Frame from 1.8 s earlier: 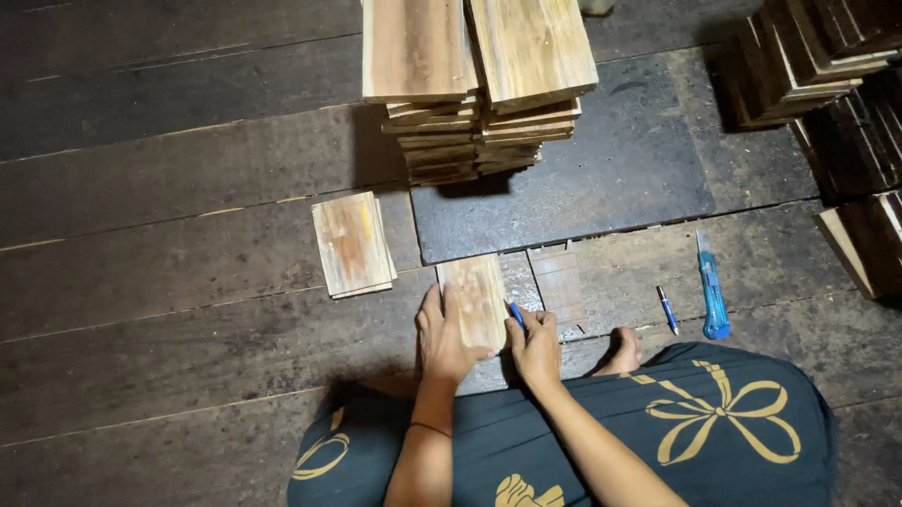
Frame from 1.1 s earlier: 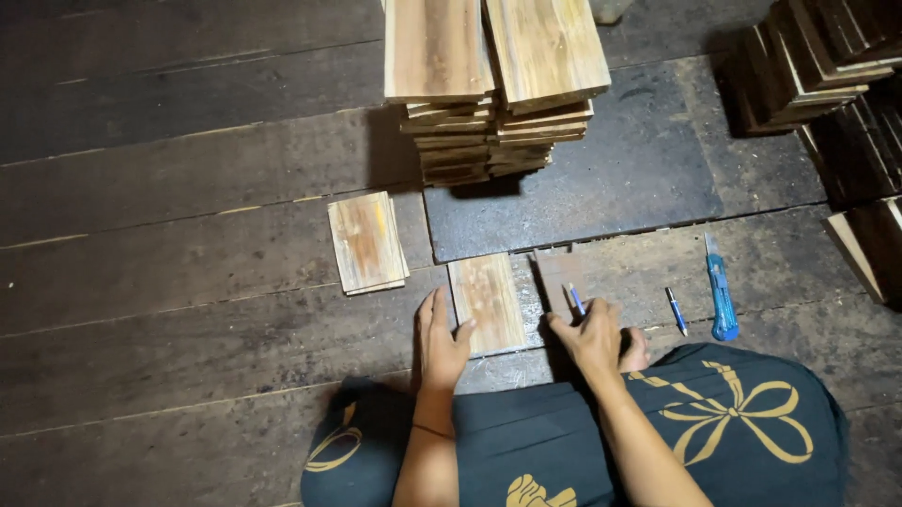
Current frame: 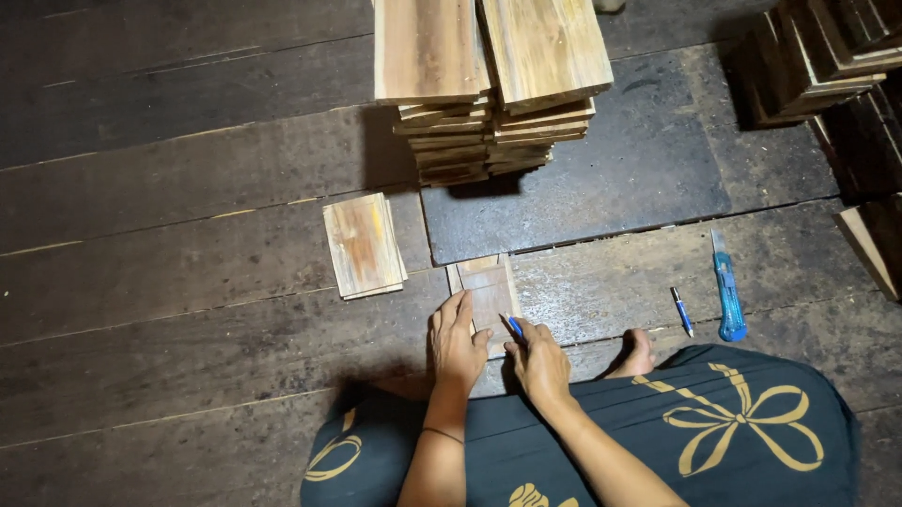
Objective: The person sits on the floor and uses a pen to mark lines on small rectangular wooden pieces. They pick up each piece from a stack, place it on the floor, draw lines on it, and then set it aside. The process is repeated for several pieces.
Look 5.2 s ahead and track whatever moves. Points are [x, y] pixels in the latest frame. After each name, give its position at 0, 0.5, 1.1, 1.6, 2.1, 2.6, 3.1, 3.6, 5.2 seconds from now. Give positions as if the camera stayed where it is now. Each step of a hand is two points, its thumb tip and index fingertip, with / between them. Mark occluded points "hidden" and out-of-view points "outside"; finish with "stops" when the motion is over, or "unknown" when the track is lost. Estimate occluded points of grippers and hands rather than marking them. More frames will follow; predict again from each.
blue pen: [514, 327] [516, 324] [534, 311] [537, 314] [520, 310] [516, 308] [509, 312] [533, 296] hidden
left hand: [489, 334]/[470, 293] [490, 336]/[475, 295] [507, 347]/[488, 302] [485, 370]/[467, 297] [489, 366]/[471, 301] [497, 359]/[475, 306] [497, 356]/[474, 306] [502, 345]/[484, 301] [499, 341]/[484, 302]
right hand: [509, 345]/[515, 324] [508, 342]/[517, 317] [540, 321]/[532, 310] [531, 325]/[536, 312] [499, 342]/[521, 303] [501, 347]/[517, 302] [503, 347]/[512, 303] [532, 308]/[530, 294] [522, 272]/[520, 271]

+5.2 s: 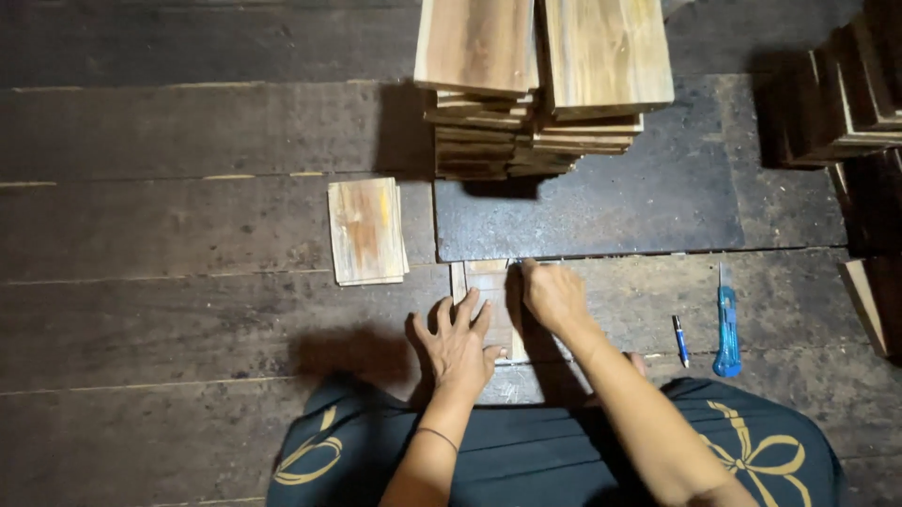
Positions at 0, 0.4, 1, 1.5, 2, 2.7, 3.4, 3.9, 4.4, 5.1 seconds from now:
left hand: [500, 352]/[489, 309] [503, 353]/[490, 306] [482, 282]/[493, 250] [486, 292]/[501, 196] [488, 295]/[508, 192] [487, 292]/[509, 191] [487, 303]/[485, 291] [490, 317]/[483, 303] [478, 314]/[484, 299] [483, 337]/[482, 284]
right hand: [530, 282]/[528, 280] [533, 402]/[525, 392] [496, 377]/[486, 343] [461, 316]/[465, 315] [467, 403]/[465, 407] [460, 338]/[458, 339] [514, 289]/[513, 282] [491, 266]/[485, 268] [501, 259]/[502, 266] [524, 367]/[519, 363]

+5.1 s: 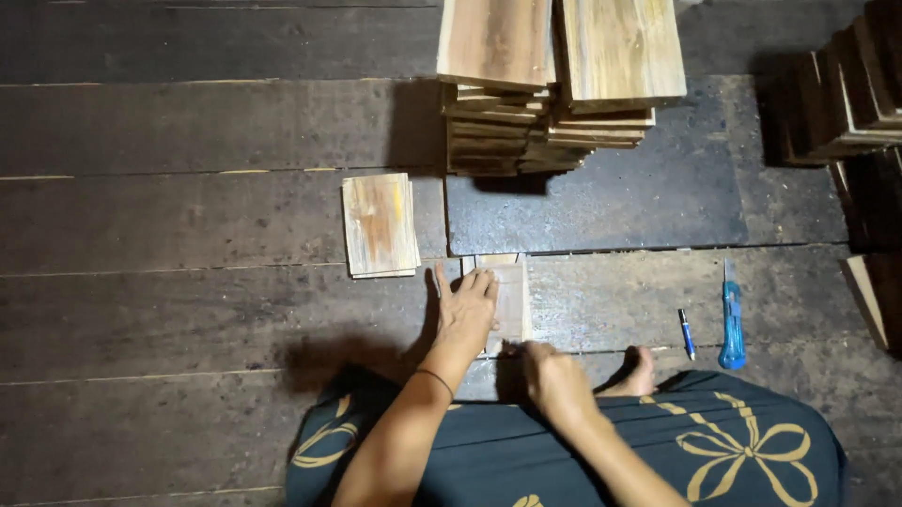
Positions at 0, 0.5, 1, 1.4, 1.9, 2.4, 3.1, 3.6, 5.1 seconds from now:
blue pen: hidden [503, 354] [503, 356] [518, 318] [535, 272] hidden hidden hidden [579, 292]
pale rectangular wooden piece: [499, 303] [499, 303] [499, 303] [499, 303] [499, 303] [499, 303] [499, 303] [499, 303] [525, 301]
left hand: [493, 331]/[493, 279] [496, 328]/[490, 279] [495, 325]/[489, 280] [492, 325]/[489, 282] [496, 323]/[493, 285] [495, 320]/[493, 284] [495, 282]/[514, 217] [493, 284]/[510, 224] [483, 312]/[479, 288]
right hand: [534, 360]/[530, 355] [515, 378]/[509, 358] [514, 374]/[514, 367] [524, 374]/[521, 357] [538, 277]/[536, 276] [536, 342]/[536, 341] [477, 330]/[473, 325] [459, 310]/[467, 308] [547, 315]/[558, 297]

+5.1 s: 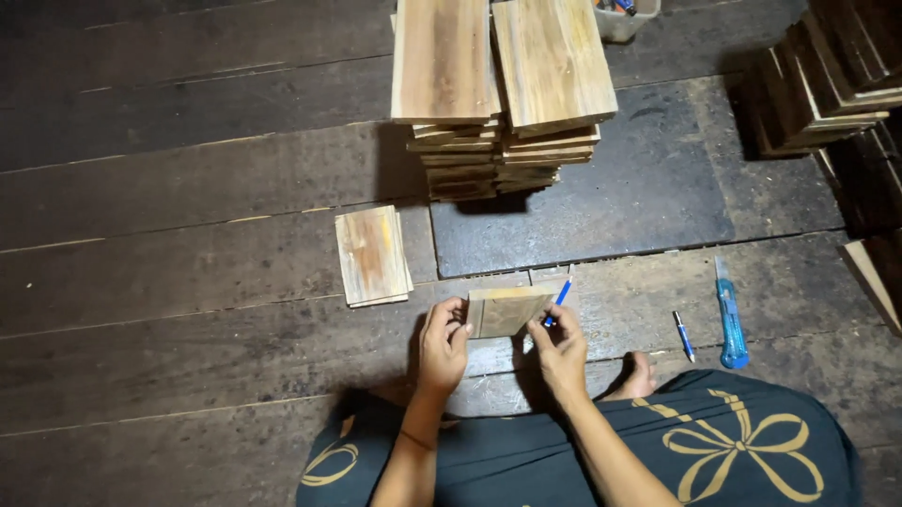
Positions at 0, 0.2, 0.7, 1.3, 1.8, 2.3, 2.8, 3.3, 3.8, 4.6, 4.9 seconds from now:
blue pen: [560, 299] [546, 297] [574, 272] [624, 42] [580, 175] [552, 262] [532, 324] [597, 307] [537, 311] [524, 321] [527, 319]
thin brown notched template: [567, 304] [567, 304] [567, 304] [567, 304] [567, 304] [567, 304] [567, 304] [559, 309] [494, 319] stops
pale rectangular wooden piece: [506, 311] [491, 312] [373, 257] stops
pale rectangular wooden piece: [554, 59] [554, 59] [554, 59] [548, 53] [614, 226] [522, 289] [490, 323] stops
left hand: [467, 325]/[461, 303] [453, 321]/[444, 300] [345, 256]/[335, 240] [455, 337]/[444, 306] [441, 330]/[434, 308] [459, 327]/[463, 312] [479, 335]/[461, 310] [496, 377]/[466, 305] [478, 372]/[459, 311] [497, 372]/[473, 314] [500, 364]/[474, 312]
right hand: [531, 323]/[540, 305] [519, 323]/[524, 304] [558, 300]/[554, 281] [519, 116]/[599, 52] [706, 269]/[637, 244] [576, 317]/[538, 301] [476, 383]/[519, 327] [541, 344]/[584, 308] [485, 356]/[523, 314] [506, 360]/[509, 329] [510, 353]/[509, 329]

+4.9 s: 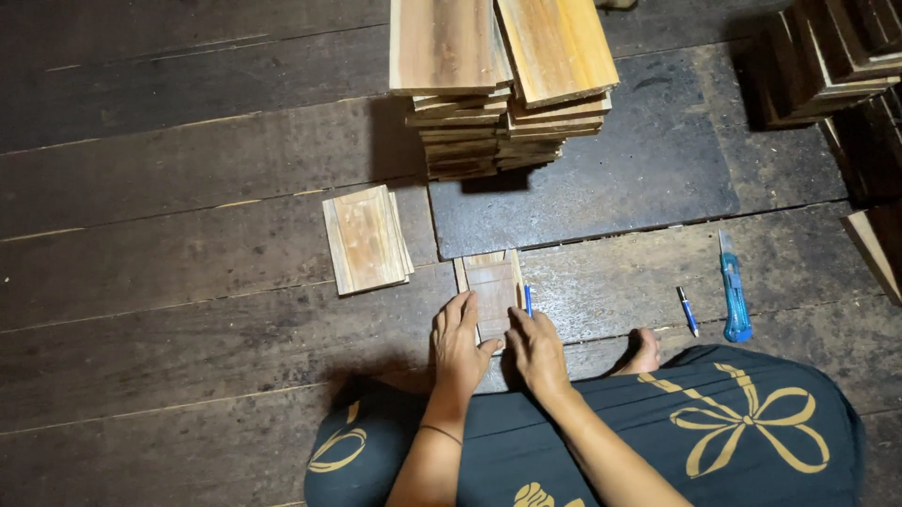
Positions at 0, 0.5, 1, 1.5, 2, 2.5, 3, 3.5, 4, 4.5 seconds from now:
blue pen: [528, 300] [525, 272] [515, 255] [516, 285] [518, 317] [519, 351] hidden hidden hidden hidden
left hand: [502, 345]/[475, 294] [507, 342]/[486, 294] [505, 340]/[486, 292] [503, 340]/[484, 295] [499, 337]/[481, 295] [485, 322]/[479, 301] [481, 284]/[498, 220] [479, 284]/[499, 197] [482, 285]/[497, 197] [473, 272]/[501, 194]
right hand: [512, 335]/[510, 310] [532, 286]/[530, 279] [526, 277]/[524, 270] [542, 339]/[541, 337] [522, 297]/[524, 294] [541, 381]/[531, 349] [481, 334]/[474, 307] [465, 311]/[470, 315] [483, 388]/[480, 392] [463, 314]/[460, 309]

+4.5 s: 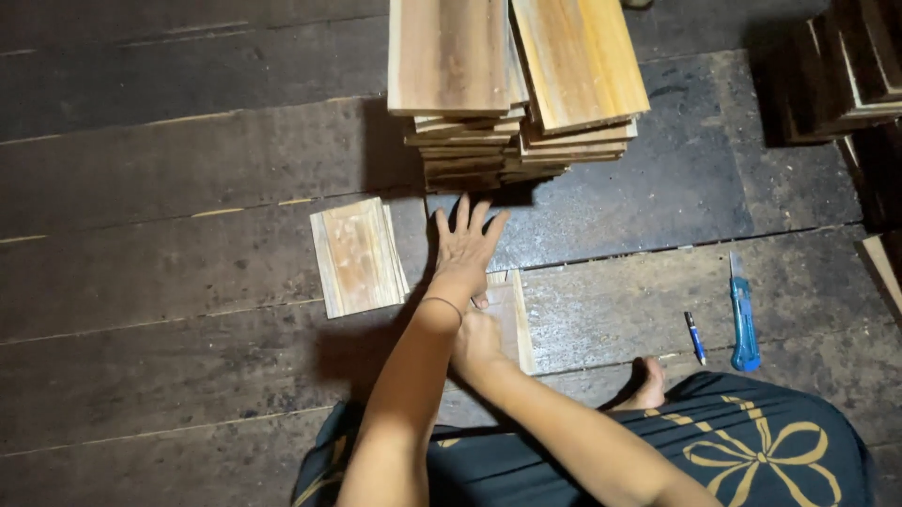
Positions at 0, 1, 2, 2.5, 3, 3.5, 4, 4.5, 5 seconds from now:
blue pen: hidden [499, 278] [474, 275] [492, 279] [511, 284] [532, 288] [500, 366] hidden hidden
left hand: [472, 292]/[504, 208] [502, 355]/[489, 307] [503, 360]/[481, 305] [501, 361]/[483, 313] [500, 364]/[482, 317] [500, 367]/[483, 310] [479, 346]/[481, 305] [479, 339]/[481, 302] [487, 343]/[484, 304]
right hand: [459, 328]/[456, 323] [510, 288]/[509, 282] [488, 279]/[488, 277] [492, 282]/[492, 284] [504, 284]/[507, 289] [544, 306]/[544, 296] [520, 396]/[511, 364] [504, 413]/[495, 396] [514, 391]/[509, 374]

